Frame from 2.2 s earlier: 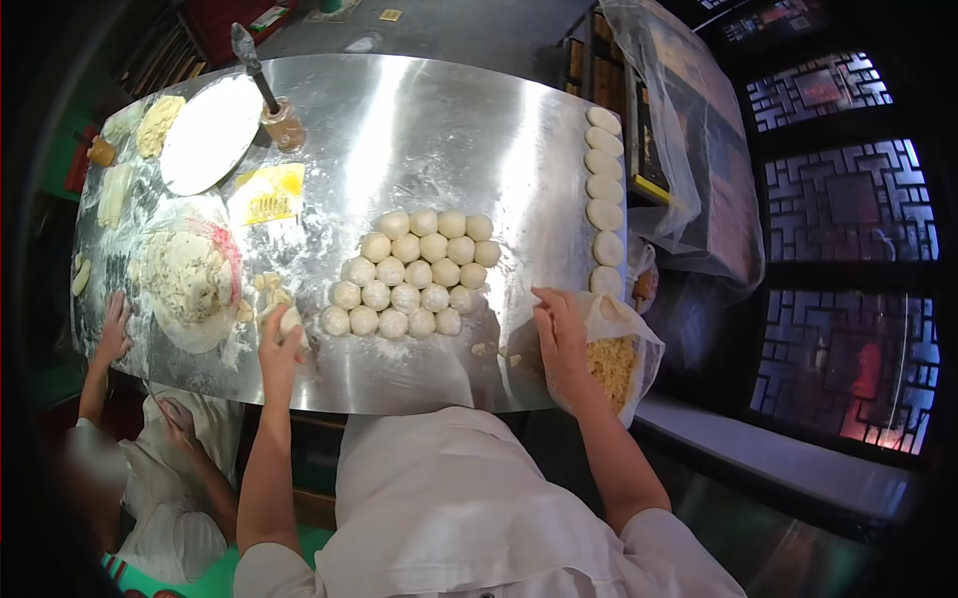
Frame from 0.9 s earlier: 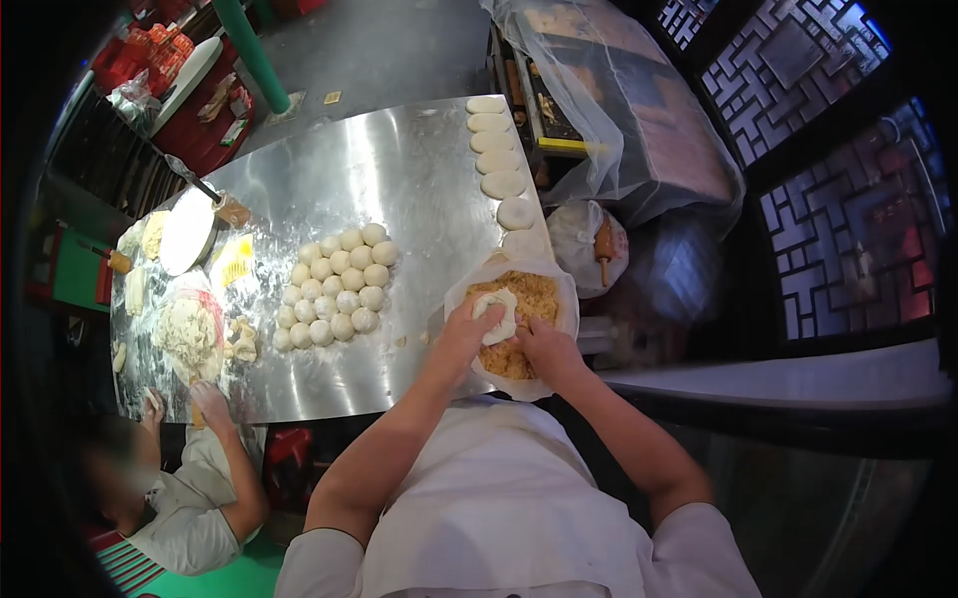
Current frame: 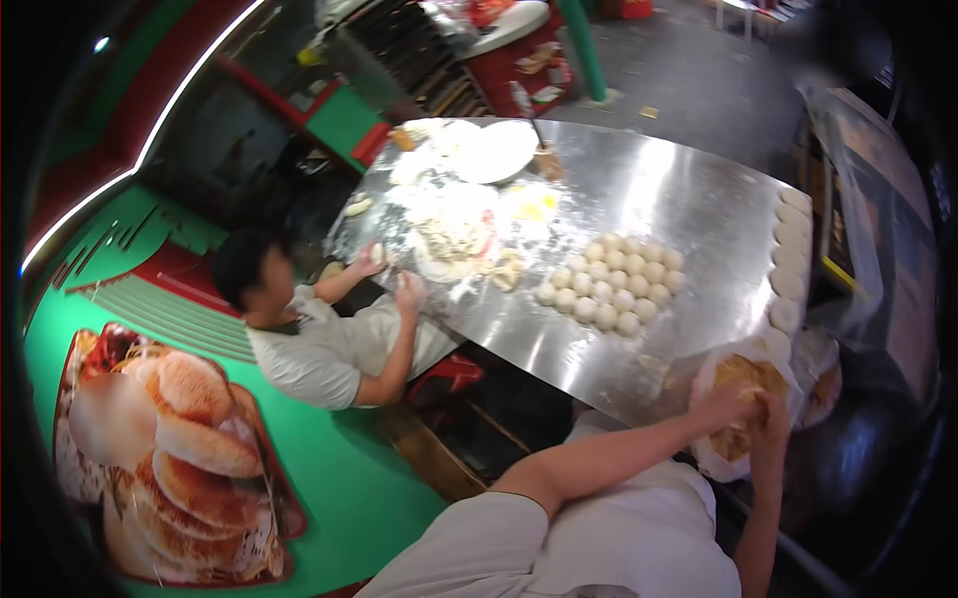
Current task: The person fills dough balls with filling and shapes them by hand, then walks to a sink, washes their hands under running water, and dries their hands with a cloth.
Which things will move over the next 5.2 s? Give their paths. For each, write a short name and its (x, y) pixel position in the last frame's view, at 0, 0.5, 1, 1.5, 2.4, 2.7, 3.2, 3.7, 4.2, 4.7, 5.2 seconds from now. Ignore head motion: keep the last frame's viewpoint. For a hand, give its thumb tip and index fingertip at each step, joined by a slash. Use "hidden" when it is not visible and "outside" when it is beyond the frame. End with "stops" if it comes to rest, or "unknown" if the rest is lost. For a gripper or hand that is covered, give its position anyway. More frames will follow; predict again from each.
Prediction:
white dough ball: (753, 398) (750, 387) (764, 397) (774, 404) (731, 374) (656, 340) (603, 319) (698, 275) (688, 267) stops
white dough ball: hidden hidden hidden hidden (511, 303) (511, 303) (511, 303) (511, 303) (506, 301) (552, 298) (726, 377)
left hand: (756, 410)/(750, 391) (757, 397)/(750, 378) (766, 375)/(777, 379) (771, 404)/(773, 412) (711, 350)/(729, 378) (630, 289)/(665, 290) (585, 271)/(616, 285) (491, 295)/(499, 299) (506, 301)/(506, 287) (558, 287)/(564, 285) (737, 371)/(737, 367)
right hand: (754, 414)/(758, 399) (761, 403)/(766, 401) (750, 413)/(778, 375) (779, 404)/(773, 388) (713, 375)/(727, 366) (659, 315)/(660, 303) (596, 323)/(593, 295) (700, 259)/(697, 266) (686, 297)/(691, 293) (736, 395)/(743, 386) (758, 409)/(771, 397)

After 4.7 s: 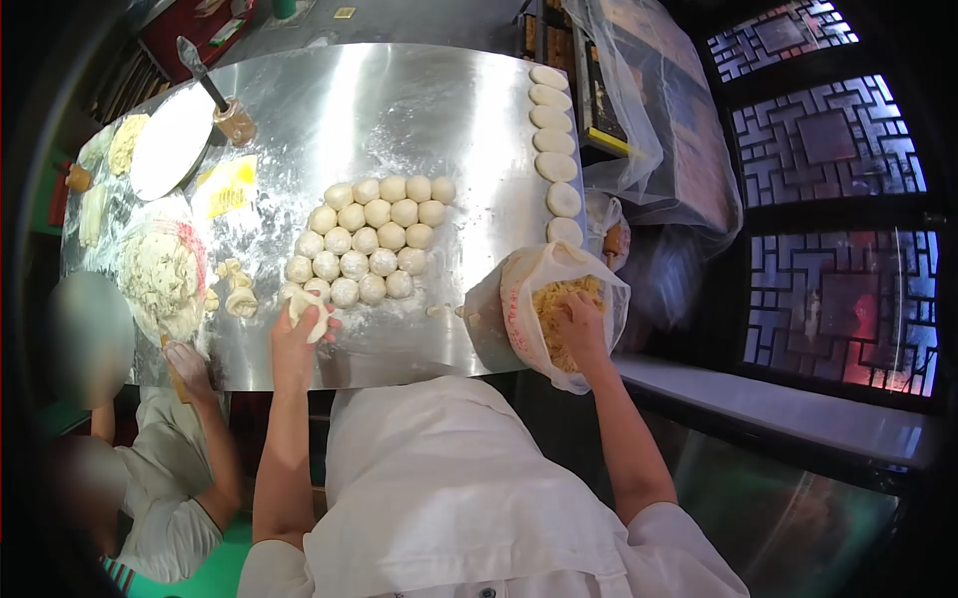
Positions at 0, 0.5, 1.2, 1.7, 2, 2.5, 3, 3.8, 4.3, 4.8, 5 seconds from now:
white dough ball: (308, 314) (545, 307) (566, 310) (571, 306) (577, 315) (603, 324) (590, 335) (561, 322) (421, 318) (312, 299) (328, 166)
left hand: (310, 304)/(313, 293) (562, 306)/(553, 293) (575, 318)/(582, 303) (579, 314)/(571, 300) (591, 311)/(588, 294) (598, 327)/(597, 325) (581, 329)/(584, 329) (541, 310)/(559, 336) (386, 268)/(407, 249) (269, 292)/(310, 283) (240, 321)/(263, 317)
right hand: (558, 314)/(562, 303) (589, 319)/(597, 304) (602, 319)/(604, 308) (587, 328)/(588, 318) (601, 336)/(602, 305) (605, 340)/(600, 307) (603, 337)/(609, 323) (561, 333)/(560, 313) (439, 260)/(446, 212) (309, 317)/(298, 290) (321, 164)/(326, 156)

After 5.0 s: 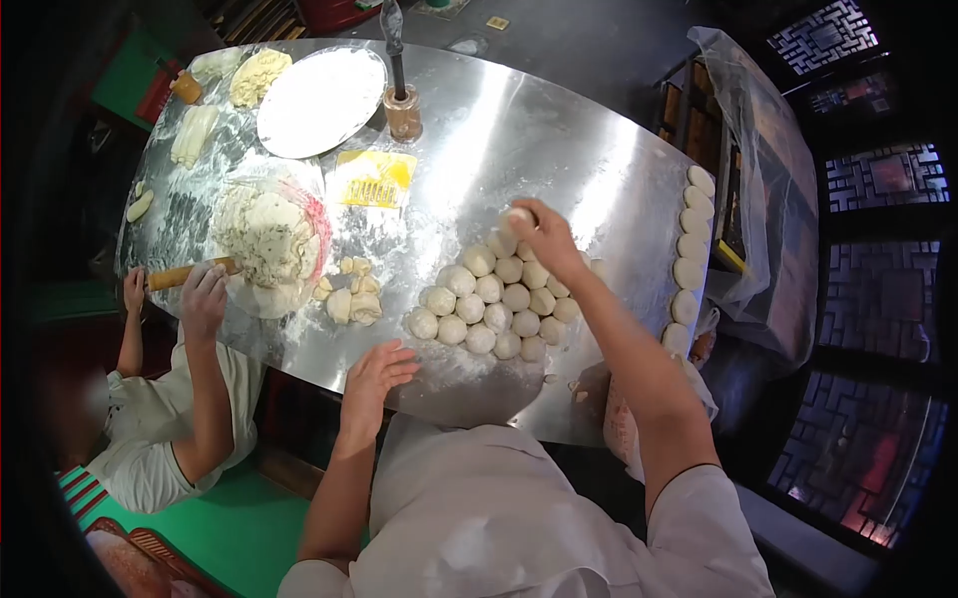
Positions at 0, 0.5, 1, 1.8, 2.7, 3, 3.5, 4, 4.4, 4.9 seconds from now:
white dough ball: (340, 305) (340, 304) (387, 340) (665, 413) (688, 441) (693, 442) (695, 456) (702, 451) (664, 457) (583, 452)
left hand: (379, 345)/(400, 345) (344, 312)/(337, 287) (393, 335)/(388, 318) (681, 419)/(670, 407) (700, 441)/(701, 423) (695, 443)/(692, 427) (704, 447)/(708, 440) (708, 438)/(697, 437) (669, 423)/(687, 395) (604, 399)/(614, 420)
right hand: (514, 219)/(514, 207) (529, 249)/(529, 229) (674, 409)/(679, 400) (689, 428)/(697, 415) (673, 455)/(707, 423) (693, 452)/(704, 433) (695, 453)/(708, 442) (711, 453)/(718, 448) (695, 444)/(692, 409) (608, 429)/(604, 415)

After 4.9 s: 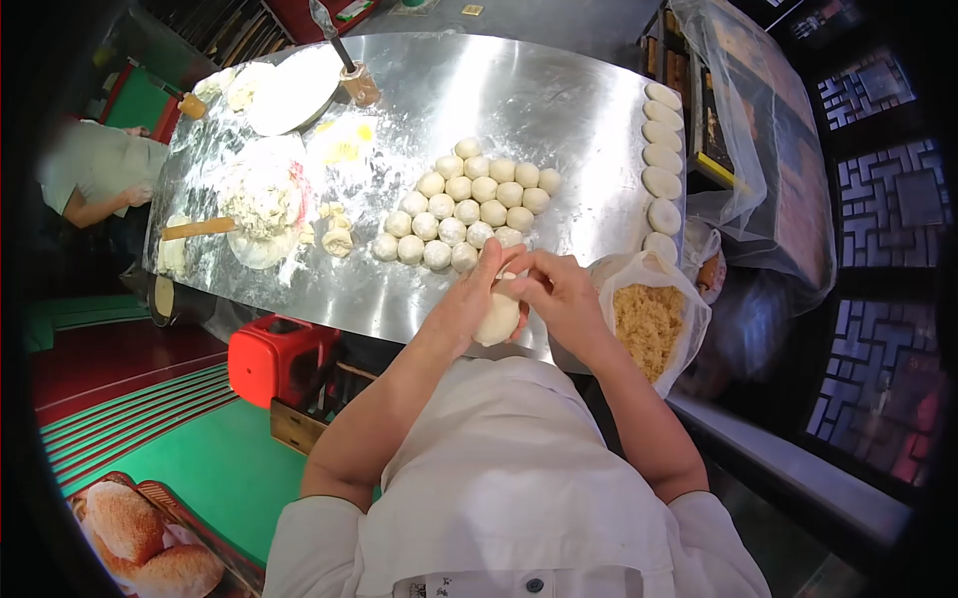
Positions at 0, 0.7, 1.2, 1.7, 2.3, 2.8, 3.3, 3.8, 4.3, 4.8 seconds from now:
white dough ball: (497, 315) (417, 248) (488, 148) stops
white dough ball: (338, 241) (338, 241) (337, 240) (321, 260) (609, 317) (648, 308) (630, 312) (659, 330) (679, 344) (674, 357)
left hand: (497, 240)/(531, 279) (401, 229)/(429, 240) (339, 248)/(327, 232) (322, 257)/(316, 256) (619, 321)/(623, 300) (659, 322)/(653, 303) (643, 314)/(641, 302) (663, 321)/(669, 317) (683, 345)/(691, 343) (683, 335)/(688, 340)
right hand: (518, 283)/(518, 273) (411, 264)/(412, 229) (482, 152)/(487, 136) (658, 275)/(659, 266) (638, 313)/(643, 300) (659, 336)/(671, 322) (660, 333)/(667, 325) (669, 353)/(686, 325) (678, 349)/(690, 328) (674, 363)/(686, 349)

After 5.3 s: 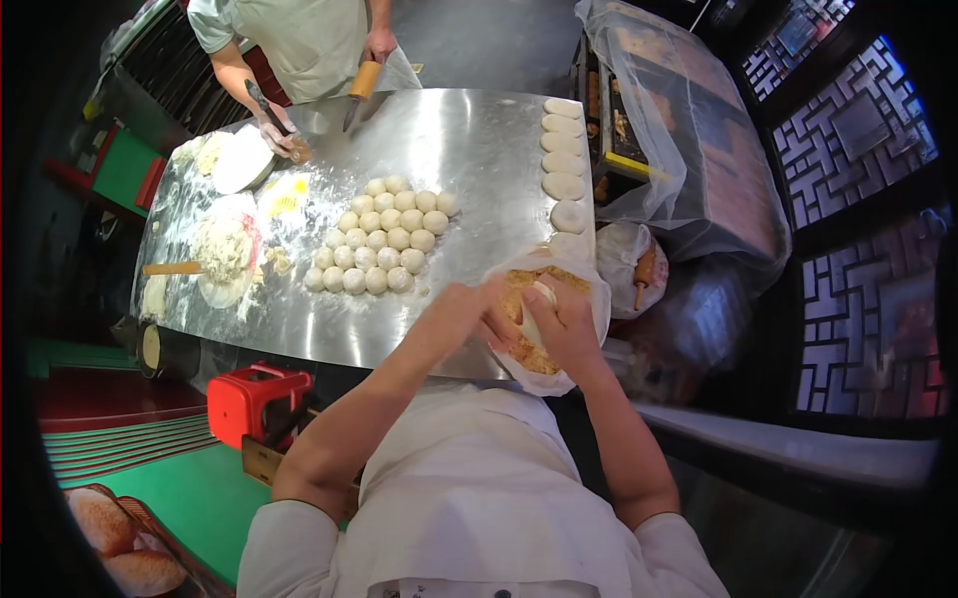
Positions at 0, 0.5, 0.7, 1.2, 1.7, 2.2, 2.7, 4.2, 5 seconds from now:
white dough ball: (537, 311) (404, 301) (376, 326) (340, 253) (381, 213) (417, 181) (417, 181) hidden hidden
plastic bag of yellow filling: (548, 317) (548, 317) (548, 317) (548, 317) (548, 317) (548, 317) (548, 317) (544, 323) (507, 318)
small dough scraps: hidden hidden hidden (413, 292) (447, 307) (417, 282) (377, 307) hidden hidden
left hand: (505, 284)/(513, 333) (394, 251)/(421, 269) (363, 255)/(405, 287) (338, 226)/(353, 231) (425, 174)/(424, 166) (314, 299)/(322, 287) (261, 273)/(253, 259) (543, 259)/(526, 258) (515, 323)/(523, 322)
right hand: (519, 301)/(527, 302) (428, 248)/(418, 233) (379, 296)/(383, 294) (428, 302)/(430, 300) (455, 317)/(466, 303) (414, 294)/(418, 280) (378, 309)/(379, 304) (550, 392)/(548, 386) (533, 335)/(553, 306)

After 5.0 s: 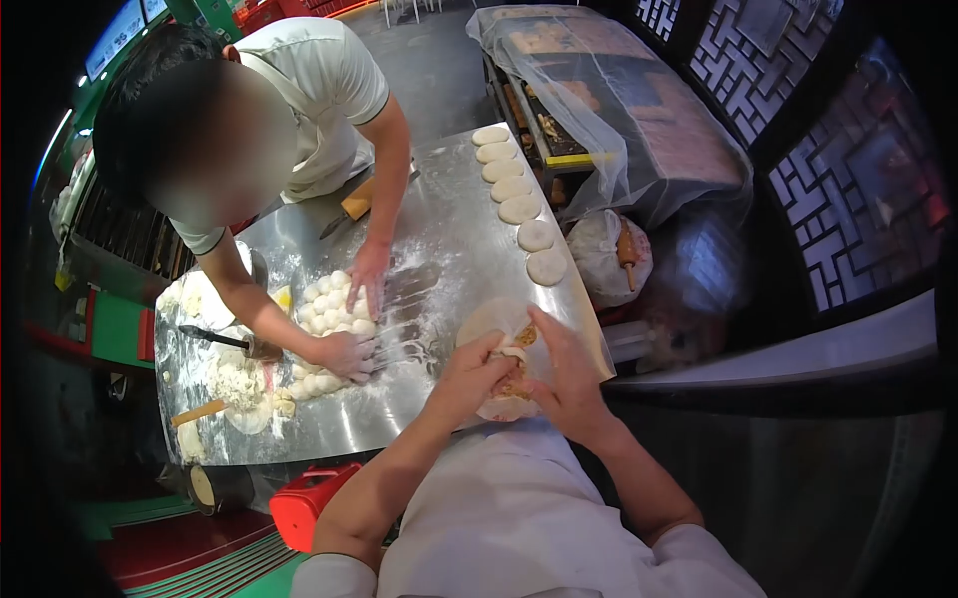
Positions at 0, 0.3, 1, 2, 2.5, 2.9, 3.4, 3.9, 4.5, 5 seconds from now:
plastic bag of yellow filling: (503, 360) (528, 357) (521, 360) (519, 354) (518, 354) (513, 353) (506, 353) (517, 358) (578, 398) (601, 470)
left hand: (512, 361)/(519, 357) (542, 394)/(534, 385) (506, 349)/(507, 352) (529, 308)/(547, 312) (520, 351)/(522, 346) (520, 337)/(522, 328) (528, 343)/(525, 345) (523, 339)/(528, 336) (440, 355)/(444, 344) (426, 404)/(422, 403)
right hand: (528, 369)/(534, 338) (533, 347)/(529, 338) (526, 352)/(526, 342) (527, 349)/(528, 338) (530, 352)/(535, 351) (525, 353)/(530, 345) (527, 350)/(528, 335) (534, 361)/(541, 352) (581, 408)/(588, 406) (594, 463)/(598, 463)

